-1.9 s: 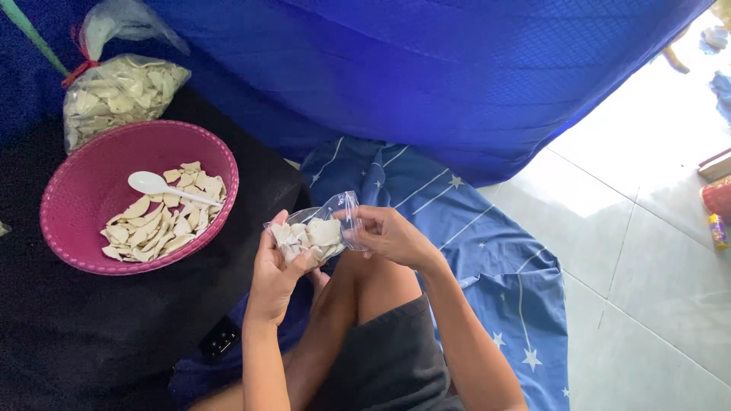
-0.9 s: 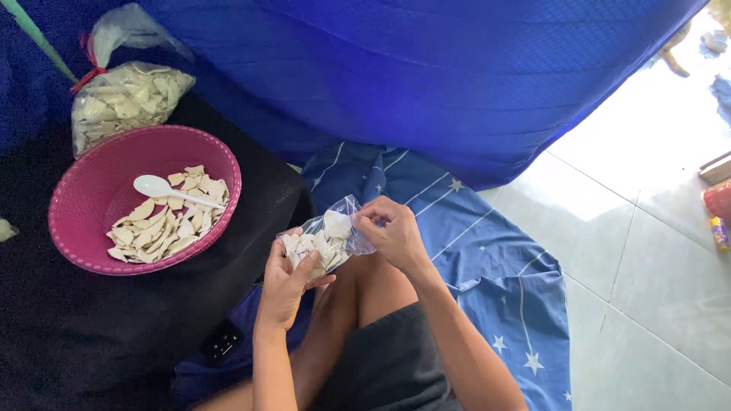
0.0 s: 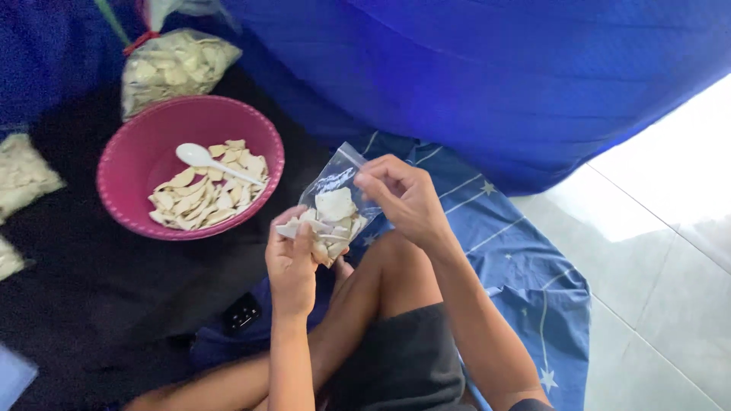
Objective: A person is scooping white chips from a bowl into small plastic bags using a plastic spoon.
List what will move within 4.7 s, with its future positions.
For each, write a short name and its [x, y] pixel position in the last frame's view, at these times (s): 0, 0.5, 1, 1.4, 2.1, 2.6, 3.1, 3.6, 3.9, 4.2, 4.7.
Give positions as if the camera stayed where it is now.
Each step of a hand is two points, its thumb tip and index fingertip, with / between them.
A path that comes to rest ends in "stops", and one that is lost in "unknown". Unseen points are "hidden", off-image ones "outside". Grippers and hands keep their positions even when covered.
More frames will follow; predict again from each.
small clear zip bag of white chips: [332, 209] [146, 270] [95, 247] [91, 244] [98, 233] [98, 238] [94, 237] [95, 236] [86, 236] [75, 230] [76, 233]
white plastic spoon: [212, 163] [212, 163] [212, 163] [226, 154] [194, 158] [169, 166] [178, 161] [123, 187] [111, 165] [208, 154] [115, 171]
left hand: [305, 219]/[303, 200] [103, 281]/[52, 271] [12, 265]/[37, 244] [15, 259]/[37, 238] [22, 260]/[34, 237] [27, 259]/[38, 236] [18, 260]/[34, 238] [29, 256]/[36, 235] [23, 259]/[30, 237] [5, 263]/[13, 243] [12, 263]/[25, 240]
right hand: [357, 182]/[359, 197] [164, 235]/[175, 247] [177, 153]/[173, 154] [244, 169]/[232, 162] [208, 155]/[198, 153] [173, 165]/[166, 163] [185, 158]/[176, 154] [120, 184]/[117, 186] [99, 154]/[85, 158] [207, 146]/[204, 144] [87, 170]/[95, 166]

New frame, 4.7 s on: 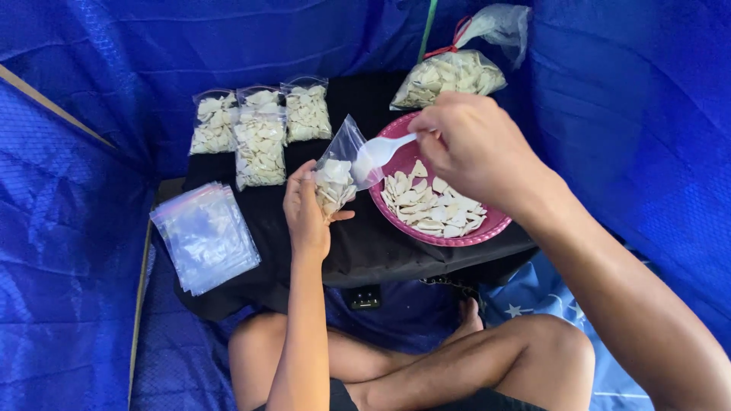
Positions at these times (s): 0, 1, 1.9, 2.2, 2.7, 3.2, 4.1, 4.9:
white plastic spoon: [395, 144] [426, 161] [381, 141] [429, 127] [419, 171] [425, 138] [428, 169] [423, 164]
left hand: [306, 173]/[313, 162] [312, 175]/[295, 158] [321, 174]/[306, 157] [308, 175]/[294, 160] [312, 176]/[296, 159] [315, 176]/[299, 159] [320, 179]/[302, 159] [298, 183]/[276, 162]
right hand: [419, 138]/[419, 136] [455, 161]/[447, 159] [402, 131]/[396, 136] [455, 125]/[452, 123] [443, 172]/[436, 173] [466, 144]/[453, 136] [466, 166]/[451, 163] [352, 223]/[330, 187]

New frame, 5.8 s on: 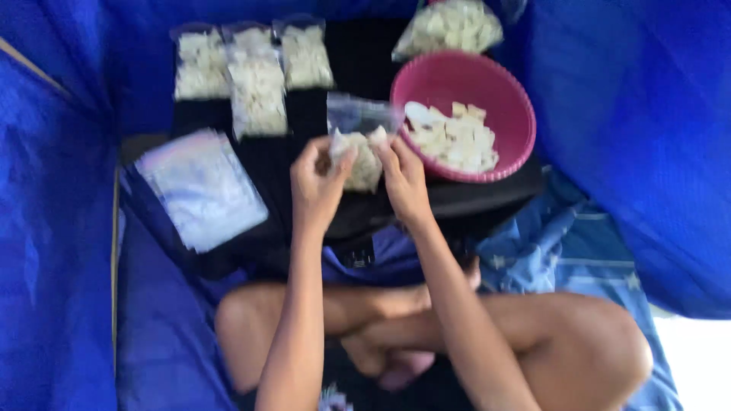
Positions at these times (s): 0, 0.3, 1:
small clear zip bag of white chips: [360, 144] [355, 142] [338, 145]
right hand: [381, 143]/[369, 150] [399, 135]/[373, 135] [375, 168]/[369, 148]

